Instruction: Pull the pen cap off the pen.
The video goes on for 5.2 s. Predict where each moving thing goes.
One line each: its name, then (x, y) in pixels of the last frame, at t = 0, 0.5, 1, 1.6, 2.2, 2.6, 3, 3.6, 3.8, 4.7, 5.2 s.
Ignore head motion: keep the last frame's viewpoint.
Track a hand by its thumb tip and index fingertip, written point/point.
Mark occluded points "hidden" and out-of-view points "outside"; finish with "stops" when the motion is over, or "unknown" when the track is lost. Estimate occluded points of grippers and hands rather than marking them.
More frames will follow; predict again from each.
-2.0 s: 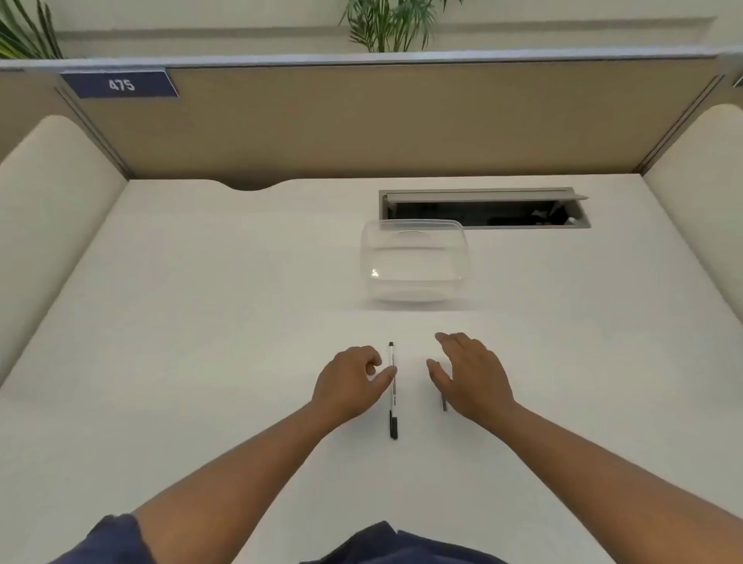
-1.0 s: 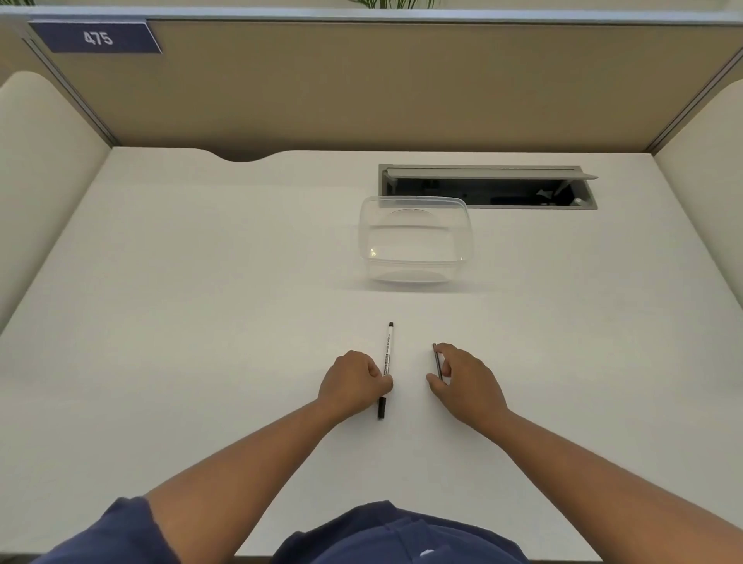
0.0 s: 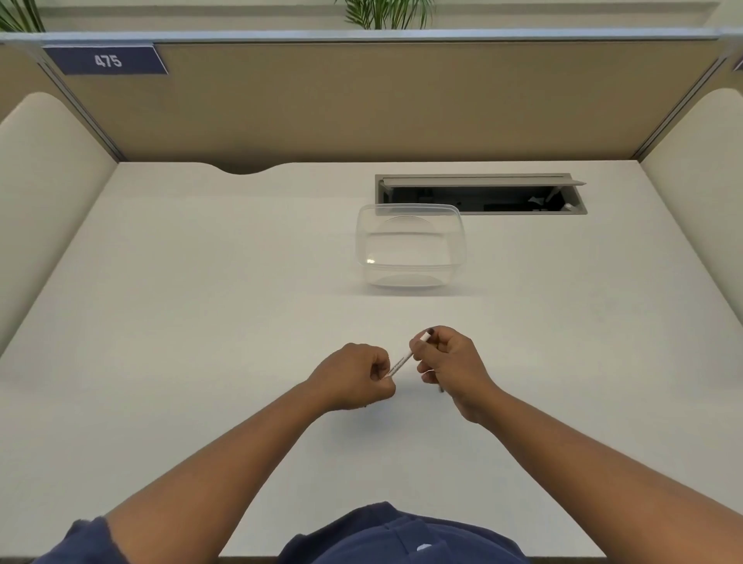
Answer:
white pen tube with black end: (392, 371) (386, 354) (366, 358) (364, 374) (362, 367) (358, 362) (358, 354) (355, 351) (354, 355) (356, 359) (356, 366)
short black pen cap: (430, 333) (425, 344) (419, 357) hidden hidden hidden hidden hidden hidden hidden hidden
left hand: (387, 383)/(382, 383) (406, 351)/(419, 351) (408, 355)/(404, 367) (412, 374)/(393, 392) (415, 374)/(412, 383) (412, 372)/(402, 381) (411, 363)/(400, 373) (405, 363)/(386, 371) stops
right hand: (413, 343)/(413, 349) (419, 354)/(411, 353) (424, 362)/(423, 359) (424, 380)/(426, 379) (422, 376)/(426, 375) (418, 374)/(412, 388) (422, 367)/(420, 383) (420, 367)/(433, 380) (420, 367)/(433, 381) (421, 364)/(432, 381) (422, 362)/(443, 377)

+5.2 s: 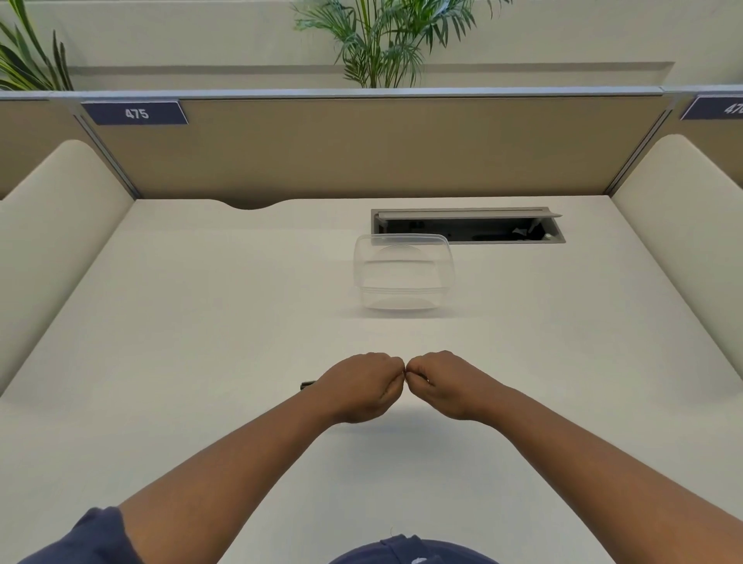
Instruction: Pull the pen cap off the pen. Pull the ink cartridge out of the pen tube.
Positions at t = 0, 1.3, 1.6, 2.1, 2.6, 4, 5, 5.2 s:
white pen tube with black end: (353, 378) hidden (411, 385) (419, 370) (430, 374) (438, 389) (413, 383) (404, 378)
left hand: (397, 375)/(383, 386) (399, 351)/(409, 354) (397, 341)/(401, 341) (388, 365)/(395, 370) (380, 372)/(384, 383) (387, 382)/(383, 393) (401, 345)/(406, 352) (401, 347)/(410, 353)
right hand: (415, 374)/(434, 387) (416, 375)/(411, 374) (395, 366)/(405, 356) (404, 364)/(407, 377) (406, 369)/(407, 377) (401, 377)/(418, 395) (404, 358)/(404, 377) (420, 339)/(417, 369)

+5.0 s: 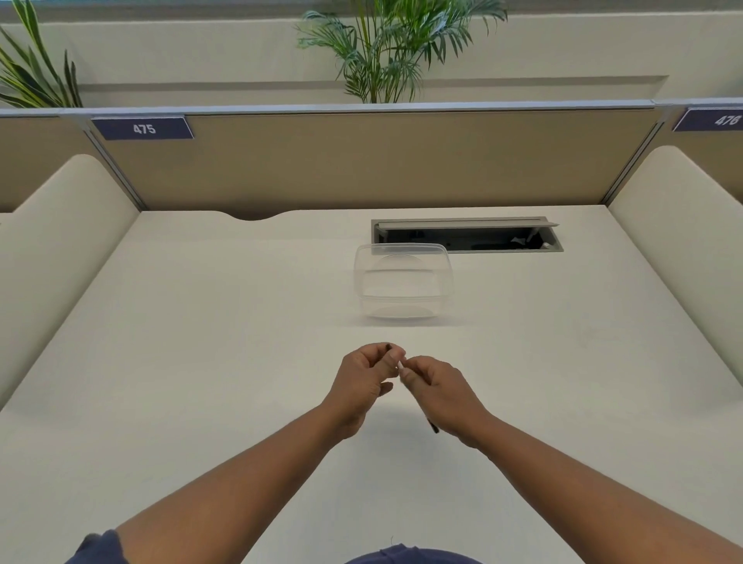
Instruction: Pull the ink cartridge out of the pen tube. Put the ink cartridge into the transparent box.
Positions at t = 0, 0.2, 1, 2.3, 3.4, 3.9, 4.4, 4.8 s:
white pen tube with black end: (412, 390) (403, 385) (369, 368) (369, 377) (363, 385) (358, 385) (359, 390) (377, 386)
short black pen cap: hidden hidden hidden hidden (422, 387) (424, 388) (456, 382) (460, 380)
left hand: (401, 352)/(406, 359) (400, 354)/(409, 360) (408, 373)/(405, 375) (408, 380)/(406, 385) (405, 386)/(418, 392) (401, 387)/(411, 389) (393, 385)/(407, 377) (393, 379)/(406, 374)
right hand: (403, 365)/(404, 384) (419, 346)/(417, 376) (420, 366)/(417, 382) (419, 379)/(421, 386) (430, 393)/(425, 397) (433, 392)/(428, 391) (463, 398)/(462, 401) (462, 395)/(469, 399)

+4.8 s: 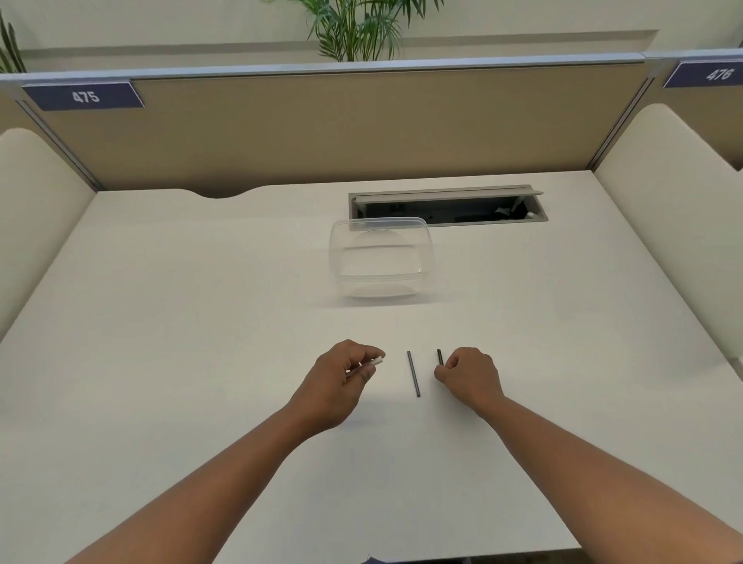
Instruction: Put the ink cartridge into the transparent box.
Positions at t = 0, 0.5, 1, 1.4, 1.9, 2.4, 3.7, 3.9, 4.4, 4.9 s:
white pen tube with black end: (353, 371) (353, 369) (350, 363) (346, 361) (344, 363) (347, 365) (354, 377) (356, 351) (395, 342) (397, 340)
blue-gray ink cartridge: (413, 374) (413, 374) (413, 374) (411, 372) (410, 375) (402, 354) (387, 371) stops
left hand: (370, 364)/(383, 358) (370, 358)/(381, 353) (364, 356)/(373, 349) (357, 358)/(363, 352) (355, 362)/(359, 357) (358, 363)/(362, 360) (342, 346)/(340, 336) (326, 336)/(319, 325) (372, 367)/(367, 359) (334, 421)/(343, 342)
right hand: (444, 374)/(451, 378) (440, 373)/(449, 377) (437, 372)/(442, 375) (417, 381)/(430, 390) (424, 391)/(426, 397) (411, 374)/(413, 374) (413, 381)/(413, 373) (389, 392)/(389, 371) (389, 347)/(389, 343) (394, 343)/(394, 341)

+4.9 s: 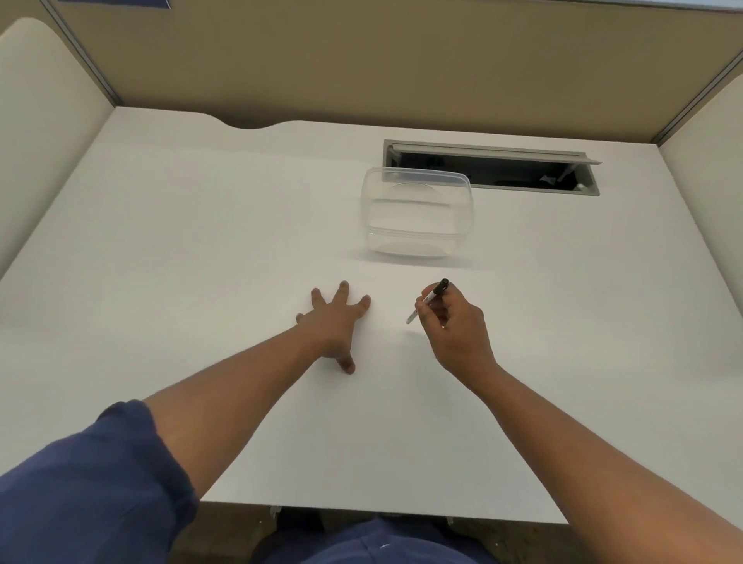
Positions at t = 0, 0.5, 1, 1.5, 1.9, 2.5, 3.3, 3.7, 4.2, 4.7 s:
white pen tube with black end: (427, 301) (426, 310) (429, 307) (430, 311) (423, 310) (392, 290) (369, 312) (352, 320) (349, 319) (361, 305)
black ink cartridge: hidden hidden hidden hidden hidden hidden hidden (410, 338) (423, 313) (423, 219)
left hand: (350, 374)/(365, 297) (350, 374)/(365, 297) (350, 373)/(366, 297) (349, 373)/(365, 298) (411, 345)/(414, 326) (407, 327)/(408, 322) (385, 342)/(395, 320) (351, 325)/(381, 322) (355, 323)/(384, 313) (373, 303)/(391, 302)
right hand: (424, 304)/(424, 302) (422, 312)/(422, 317) (424, 309)/(424, 315) (423, 315)/(426, 320) (413, 314)/(417, 318) (418, 339)/(412, 327) (414, 341)/(418, 351) (418, 341)/(415, 341) (435, 316)/(424, 318) (438, 223)/(428, 224)

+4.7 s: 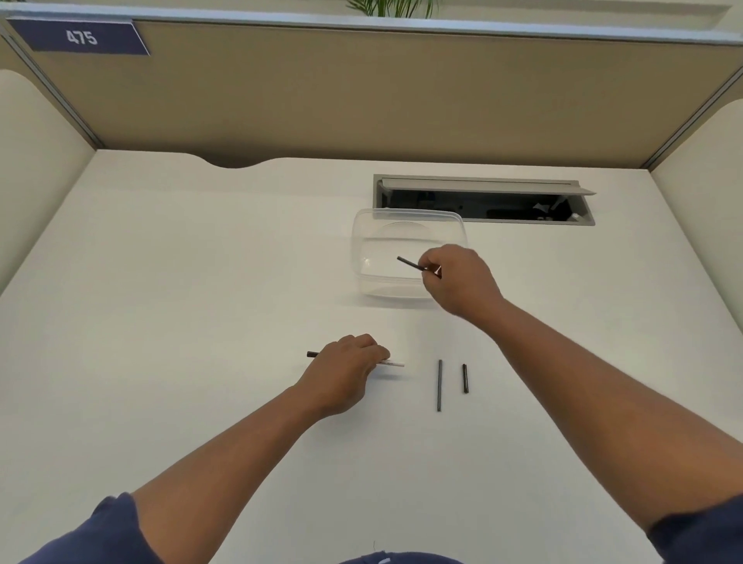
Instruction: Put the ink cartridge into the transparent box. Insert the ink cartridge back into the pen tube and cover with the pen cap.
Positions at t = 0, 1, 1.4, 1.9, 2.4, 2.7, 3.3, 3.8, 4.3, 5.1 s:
white pen tube with black end: (355, 359) (357, 347) (355, 346) (357, 368) (370, 387) (368, 394) (368, 399) (371, 396) (380, 392) (382, 390)
blue-gray ink cartridge: (440, 385) (440, 385) (440, 385) (440, 385) (440, 385) (443, 389) (440, 395) (421, 371) (435, 354) (425, 361)
black ink cartridge: (417, 266) (400, 272) stops
left hand: (367, 357)/(387, 354) (366, 343)/(384, 341) (364, 345)/(382, 342) (367, 367)/(386, 361) (376, 389)/(393, 382) (377, 395)/(392, 387) (376, 401)/(390, 394) (375, 396)/(389, 390) (379, 392)/(392, 387) (380, 389)/(393, 384)
right hand: (432, 271)/(422, 271) (417, 270)/(406, 269) (423, 257)/(416, 253) (448, 341)/(439, 337) (444, 395)/(449, 394) (438, 391)/(453, 405) (450, 405)/(452, 410) (427, 379)/(424, 372) (423, 363)/(424, 358) (413, 368)/(413, 362)

